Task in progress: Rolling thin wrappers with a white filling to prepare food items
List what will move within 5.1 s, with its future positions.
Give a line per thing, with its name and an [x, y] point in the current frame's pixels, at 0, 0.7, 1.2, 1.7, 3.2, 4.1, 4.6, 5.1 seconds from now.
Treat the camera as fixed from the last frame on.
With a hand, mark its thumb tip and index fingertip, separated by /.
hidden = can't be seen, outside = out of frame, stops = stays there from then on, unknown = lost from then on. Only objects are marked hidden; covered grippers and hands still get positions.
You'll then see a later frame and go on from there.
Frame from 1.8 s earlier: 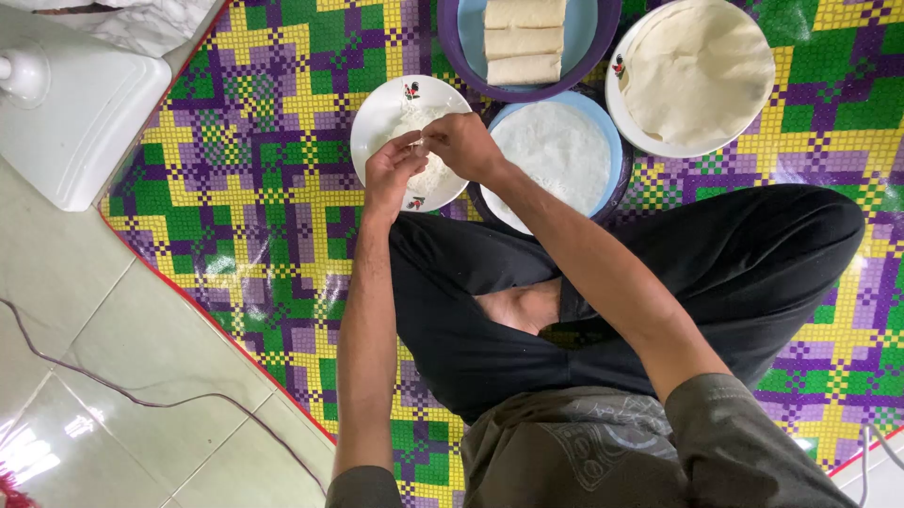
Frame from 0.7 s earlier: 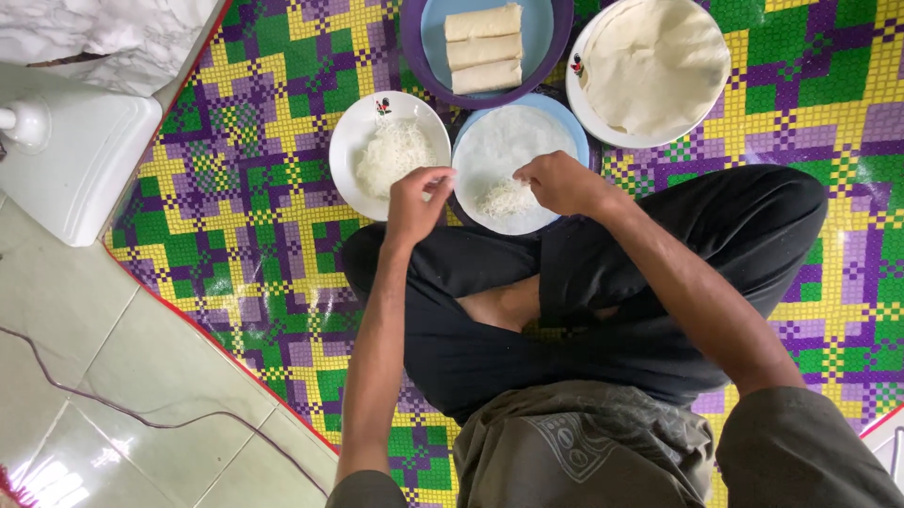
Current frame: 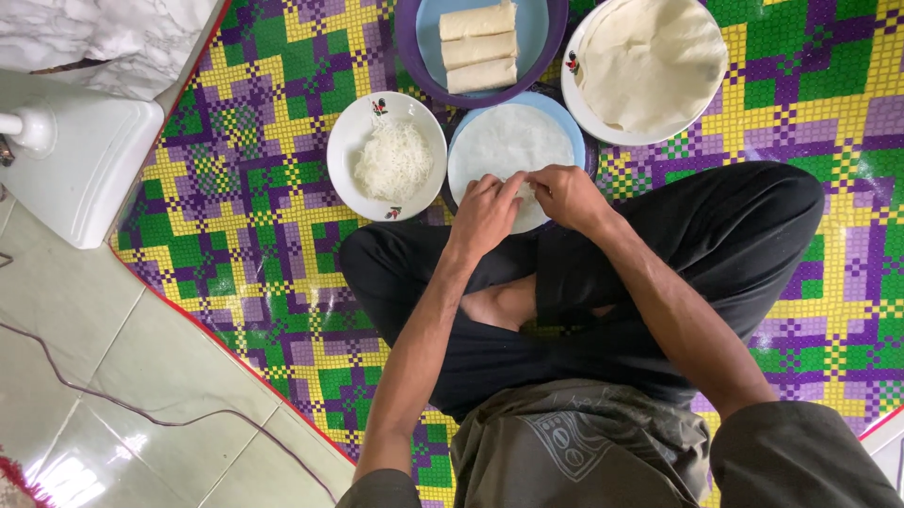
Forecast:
small portion of shredded white filling: [520, 203] [520, 201] [521, 201] [510, 194] hidden [492, 197] stops
left hand: [519, 198]/[523, 176] [515, 192]/[519, 188] [522, 189]/[515, 188] [513, 189]/[497, 198] [378, 167]/[377, 152] [387, 168]/[389, 159] [392, 168]/[395, 167] [389, 165]/[390, 167]
right hand: [537, 183]/[523, 177] [533, 189]/[527, 184] [529, 187]/[524, 180] [521, 186]/[527, 186] [389, 154]/[378, 147] [391, 164]/[388, 161] [400, 168]/[390, 161] [393, 166]/[398, 169]

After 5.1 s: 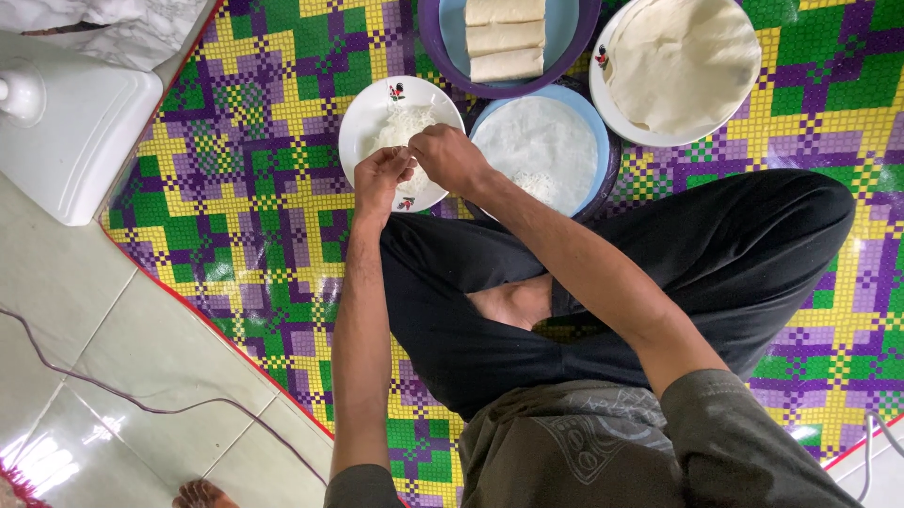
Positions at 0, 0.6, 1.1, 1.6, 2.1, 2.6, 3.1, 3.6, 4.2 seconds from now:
left hand: [408, 151]/[408, 153] [391, 148]/[391, 144] [441, 157]/[449, 145] [517, 169]/[523, 160] [531, 183]/[527, 171] [521, 185]/[528, 174] [530, 185]/[526, 182] [529, 198]/[529, 181] [525, 185]/[528, 156]
right hand: [412, 152]/[417, 156] [477, 154]/[472, 150] [526, 181]/[529, 175] [527, 174]/[521, 156] [538, 175]/[537, 171] [556, 172]/[540, 165] [548, 173]/[536, 166] [535, 178]/[532, 174] [551, 175]/[539, 147]

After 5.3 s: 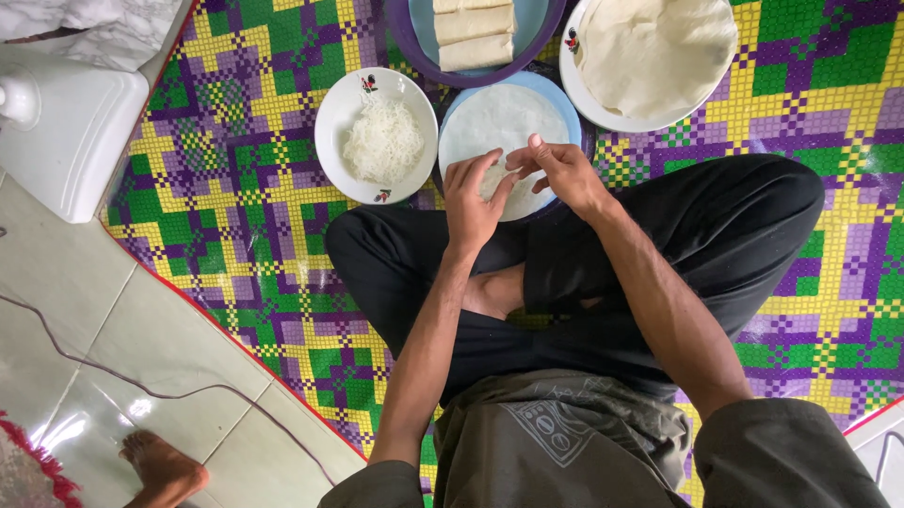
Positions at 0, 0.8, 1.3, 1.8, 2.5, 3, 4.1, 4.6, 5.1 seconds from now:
small portion of shredded white filling: [499, 185] [500, 189] [490, 189] [484, 185] [476, 178] [476, 178] [476, 178] [476, 178] [491, 183]
left hand: [514, 172]/[500, 148] [498, 175]/[497, 174] [486, 180]/[471, 193] [385, 148]/[372, 166] [380, 151]/[376, 137] [376, 145]/[373, 137] [377, 143]/[375, 139] [405, 158]/[404, 147] [486, 175]/[494, 163]
right hand: [532, 132]/[509, 158] [509, 163]/[512, 176] [514, 174]/[511, 171] [435, 163]/[432, 160] [394, 153]/[393, 156] [373, 140]/[372, 137] [383, 135]/[382, 133] [466, 145]/[462, 145] [515, 163]/[502, 157]

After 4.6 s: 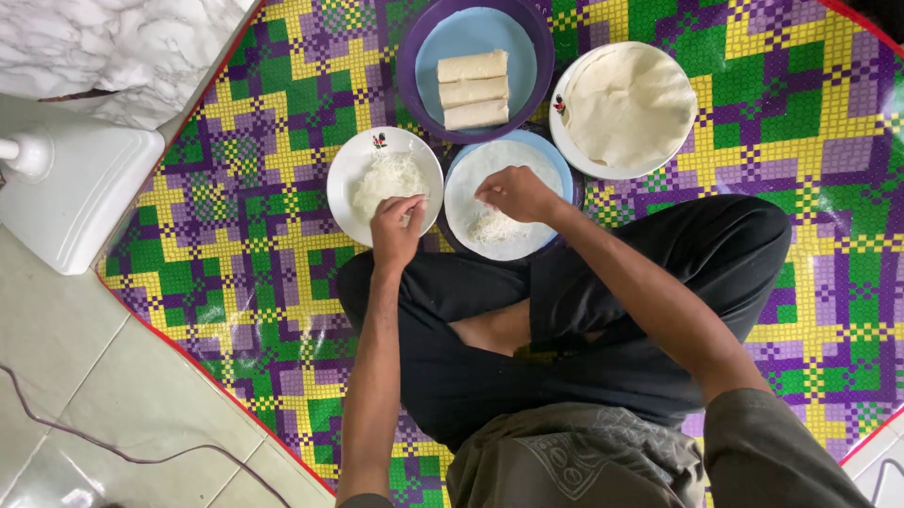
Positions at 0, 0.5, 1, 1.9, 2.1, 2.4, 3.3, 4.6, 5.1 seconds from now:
small portion of shredded white filling: [494, 224] [514, 225] [510, 224] [492, 222] stops
left hand: [424, 206]/[424, 197] [499, 221]/[506, 210] [502, 224]/[494, 224] [475, 205]/[456, 228] [431, 197]/[424, 202] [389, 192]/[386, 191] [393, 198]/[400, 196] [382, 188]/[385, 189] [381, 191]/[379, 190]
right hand: [480, 195]/[475, 195] [523, 210]/[510, 206] [523, 218]/[511, 211] [513, 218]/[513, 215] [495, 208]/[495, 203] [434, 202]/[432, 200] [379, 203]/[380, 197] [394, 196]/[394, 195] [394, 193]/[390, 190]

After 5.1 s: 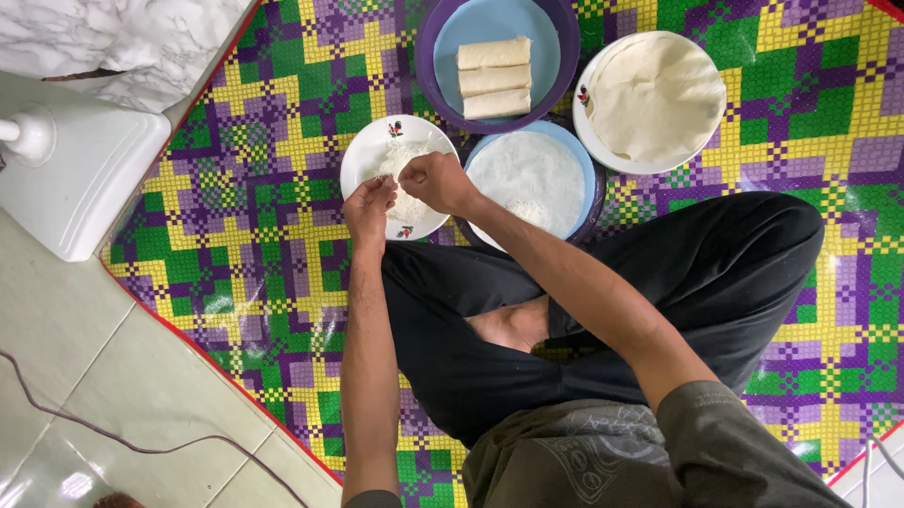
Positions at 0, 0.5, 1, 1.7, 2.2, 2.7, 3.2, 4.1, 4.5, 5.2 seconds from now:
small portion of shredded white filling: [525, 213] [525, 213] [537, 213] [533, 215] [506, 209] stops
left hand: [392, 180]/[389, 179] [438, 196]/[435, 191] [521, 217]/[520, 202] [520, 210]/[516, 211] [464, 196]/[449, 209] [393, 186]/[392, 181] [399, 186]/[398, 171] [403, 188]/[393, 166] [407, 194]/[396, 167] [393, 184]/[392, 172]
right hand: [405, 183]/[401, 179] [479, 194]/[472, 191] [532, 200]/[524, 197] [533, 209]/[533, 207] [521, 210]/[530, 207] [432, 205]/[427, 199] [407, 192]/[406, 195] [404, 183]/[395, 173] [411, 175]/[404, 170] [408, 178]/[392, 168]

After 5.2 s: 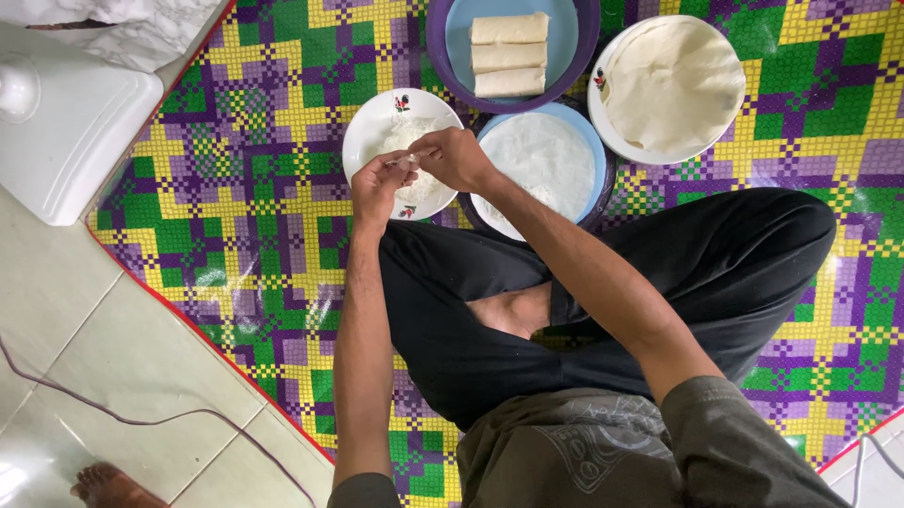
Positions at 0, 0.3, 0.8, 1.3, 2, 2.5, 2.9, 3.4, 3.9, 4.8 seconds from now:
small portion of shredded white filling: [538, 196] [538, 196] [538, 196] [538, 196] [538, 196] [561, 204] [563, 205] [558, 202] [542, 203] [537, 201]
left hand: [407, 163]/[406, 151] [409, 160]/[404, 152] [408, 161]/[407, 151] [411, 167]/[407, 160] [478, 191]/[485, 175] [528, 206]/[547, 179] [529, 204]/[544, 180] [532, 210]/[538, 181] [511, 209]/[513, 202] [513, 206]/[514, 198]
right hand: [422, 158]/[407, 146] [418, 158]/[407, 150] [420, 147]/[404, 141] [416, 167]/[405, 160] [534, 177]/[519, 168] [555, 193]/[545, 172] [566, 198]/[544, 174] [560, 191]/[550, 166] [543, 206]/[536, 184] [542, 201]/[539, 195]

